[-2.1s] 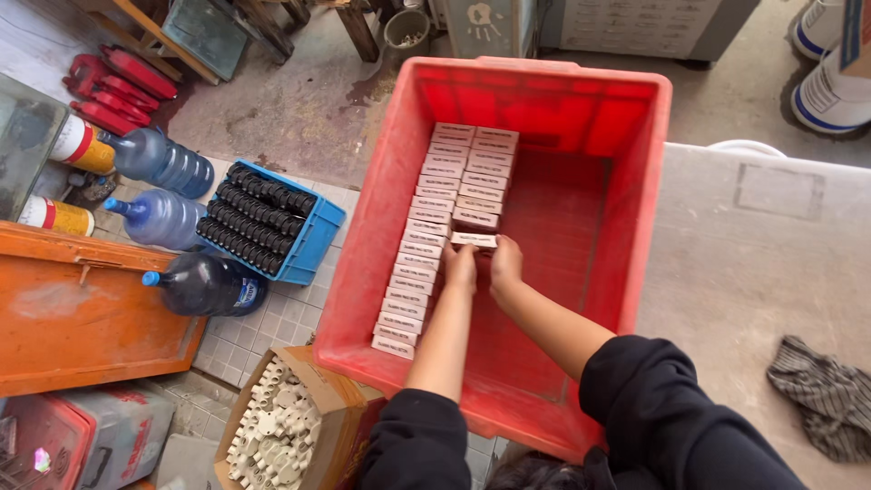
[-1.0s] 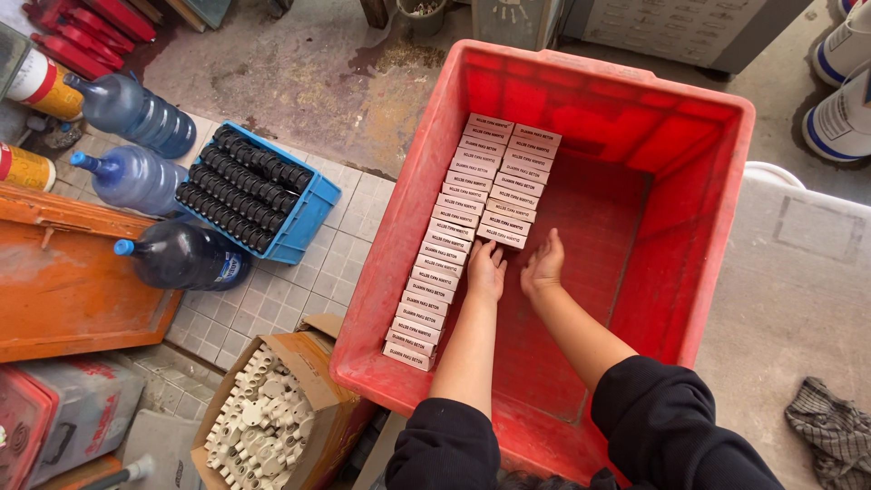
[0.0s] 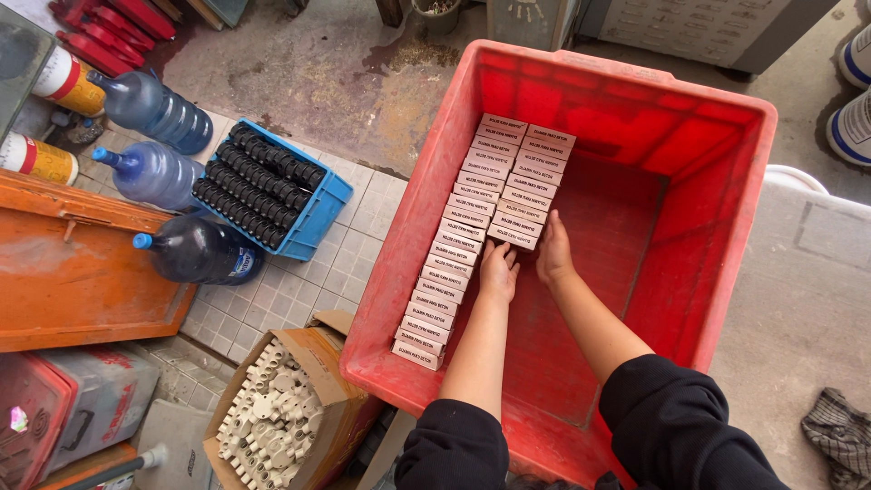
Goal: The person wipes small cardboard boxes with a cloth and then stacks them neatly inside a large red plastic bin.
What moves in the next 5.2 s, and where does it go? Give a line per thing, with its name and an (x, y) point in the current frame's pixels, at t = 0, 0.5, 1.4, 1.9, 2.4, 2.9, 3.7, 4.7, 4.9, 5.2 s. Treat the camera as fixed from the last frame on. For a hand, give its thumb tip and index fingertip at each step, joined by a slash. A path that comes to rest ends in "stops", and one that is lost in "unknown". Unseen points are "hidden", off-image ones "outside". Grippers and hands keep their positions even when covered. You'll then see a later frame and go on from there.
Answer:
small white cardboard box: hidden hidden outside outside outside outside (803, 461) (776, 448) stops
dark checkered cloth: (840, 436) (840, 436) (840, 436) (840, 436) (840, 436) (840, 436) outside (860, 469) (858, 472) (853, 467)
left hand: (511, 237)/(486, 236) (501, 237)/(487, 245) outside outside outside outside (742, 461)/(715, 404) (733, 463)/(727, 404) (728, 462)/(725, 405) (725, 459)/(728, 403)
right hand: (559, 198)/(548, 205) (574, 198)/(580, 224) outside outside outside outside (820, 432)/(828, 404) (725, 448)/(743, 409) (728, 469)/(725, 428) (712, 459)/(709, 418)

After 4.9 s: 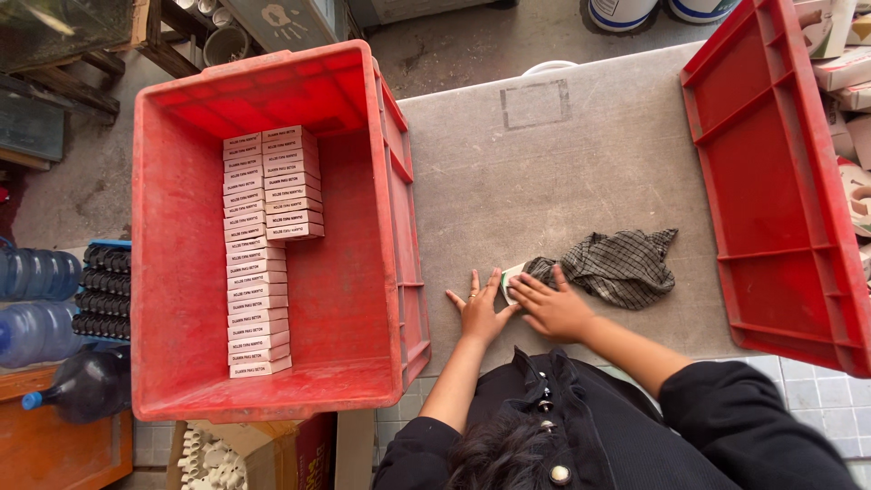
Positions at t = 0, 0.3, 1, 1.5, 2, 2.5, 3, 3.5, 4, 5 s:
small white cardboard box: (519, 283) (517, 281) (525, 282) (516, 285) (526, 287) (513, 273) (515, 277) (519, 288) (546, 281) (540, 281)
left hand: (520, 312)/(502, 270) (519, 311)/(502, 267) (519, 313)/(502, 272) (517, 314)/(501, 272) (518, 313)/(507, 275) (520, 295)/(496, 266) (531, 313)/(506, 270) (531, 314)/(505, 270) (535, 340)/(538, 301) (538, 316)/(514, 266)
right hand: (516, 317)/(503, 287) (504, 315)/(497, 286) (551, 273)/(550, 248) (507, 298)/(504, 265) (551, 274)/(539, 252) (536, 267)/(517, 255) (533, 296)/(515, 262) (530, 305)/(502, 273) (655, 241)/(643, 217) (565, 320)/(534, 297)

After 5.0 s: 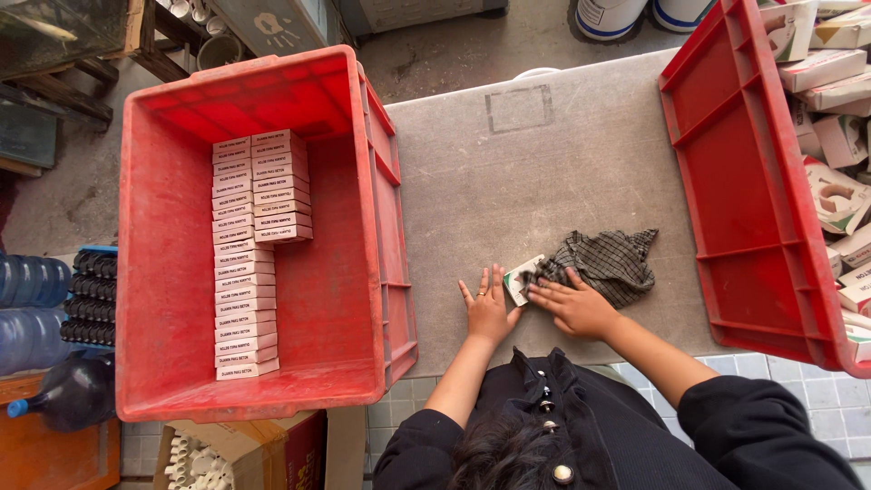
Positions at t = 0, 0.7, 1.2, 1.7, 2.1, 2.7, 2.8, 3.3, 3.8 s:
small white cardboard box: (524, 280) (518, 290) (518, 290) (516, 274) (508, 287) (516, 283) (521, 281) (534, 287) (539, 290)
left hand: (524, 316)/(500, 267) (523, 315)/(491, 267) (524, 315)/(487, 265) (509, 307)/(510, 269) (525, 326)/(504, 284) (524, 327)/(508, 284) (524, 326)/(511, 284) (517, 348)/(535, 313) (530, 326)/(510, 273)
right hand: (549, 320)/(519, 297) (515, 308)/(497, 277) (514, 304)/(501, 274) (540, 276)/(525, 252) (522, 307)/(497, 281) (538, 302)/(519, 267) (548, 295)/(532, 259) (573, 278)/(552, 256) (638, 262)/(613, 239)

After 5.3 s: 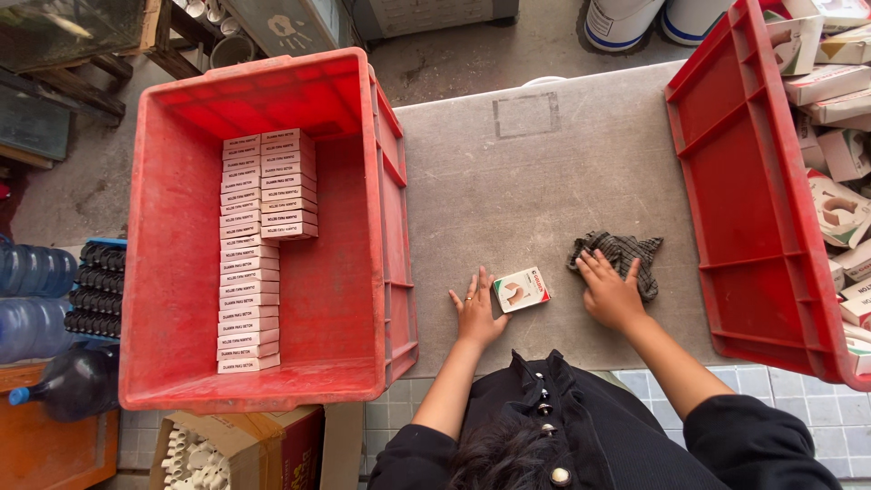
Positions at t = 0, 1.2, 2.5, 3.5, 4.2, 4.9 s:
small white cardboard box: (521, 290) (293, 228) (269, 244) (266, 241) (278, 239) (275, 240)
dark checkered cloth: (619, 261) (599, 272) stops
left hand: (513, 323)/(482, 269) (298, 261)/(253, 237) (250, 237)/(262, 251) (245, 229)/(263, 248) stops
right hand: (586, 295)/(571, 260) (343, 255)/(336, 218) (257, 231)/(283, 228) (267, 186)/(303, 197) (248, 145)/(282, 148) (272, 166)/(305, 175)

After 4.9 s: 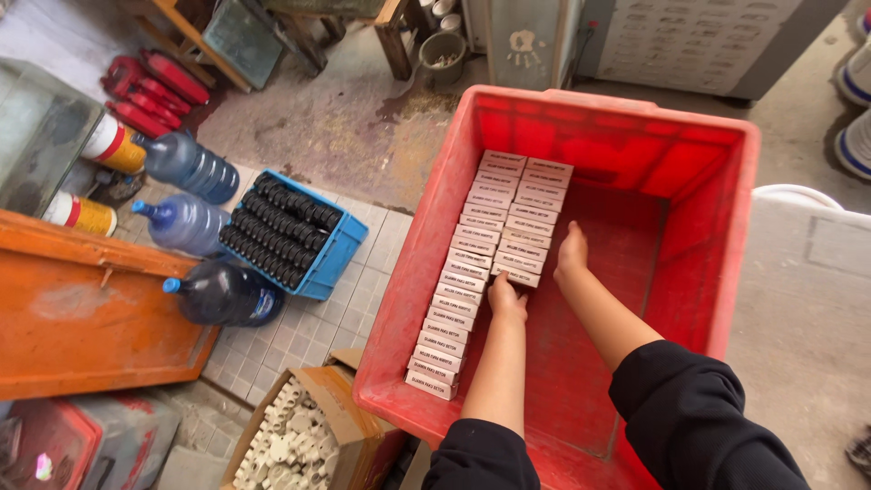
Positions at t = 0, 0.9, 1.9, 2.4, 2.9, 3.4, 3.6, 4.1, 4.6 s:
small white cardboard box: hidden hidden outside outside (789, 462) (803, 469) (803, 469) (798, 468) (785, 462)
dark checkered cloth: (860, 449) (860, 449) (860, 449) (860, 449) (860, 449) outside outside outside outside
left hand: (503, 259)/(494, 275) outside outside outside (779, 463)/(743, 430) outside/(756, 423) outside/(758, 420) outside/(760, 421) (778, 489)/(749, 421)
right hand: (573, 209)/(582, 223) outside outside outside (804, 483)/(802, 444) outside outside outside outside

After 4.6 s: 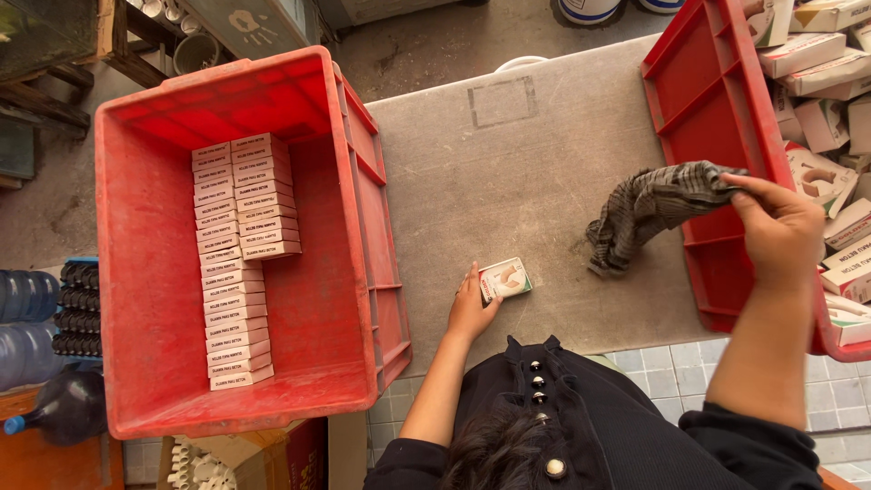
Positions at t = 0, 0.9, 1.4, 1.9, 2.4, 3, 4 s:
dark checkered cloth: (651, 208) (633, 245) (605, 250) (596, 254) stops
left hand: (505, 301)/(477, 263) (506, 312)/(475, 270) (501, 312)/(475, 267) (502, 327)/(488, 278) (504, 310)/(480, 268) (507, 309)/(476, 264) (506, 310)/(485, 264)
right hand: (737, 198)/(731, 181) (611, 300)/(610, 275) (527, 270)/(522, 261) (493, 323)/(481, 287) (506, 308)/(489, 280) (505, 301)/(489, 271) (512, 328)/(487, 293)

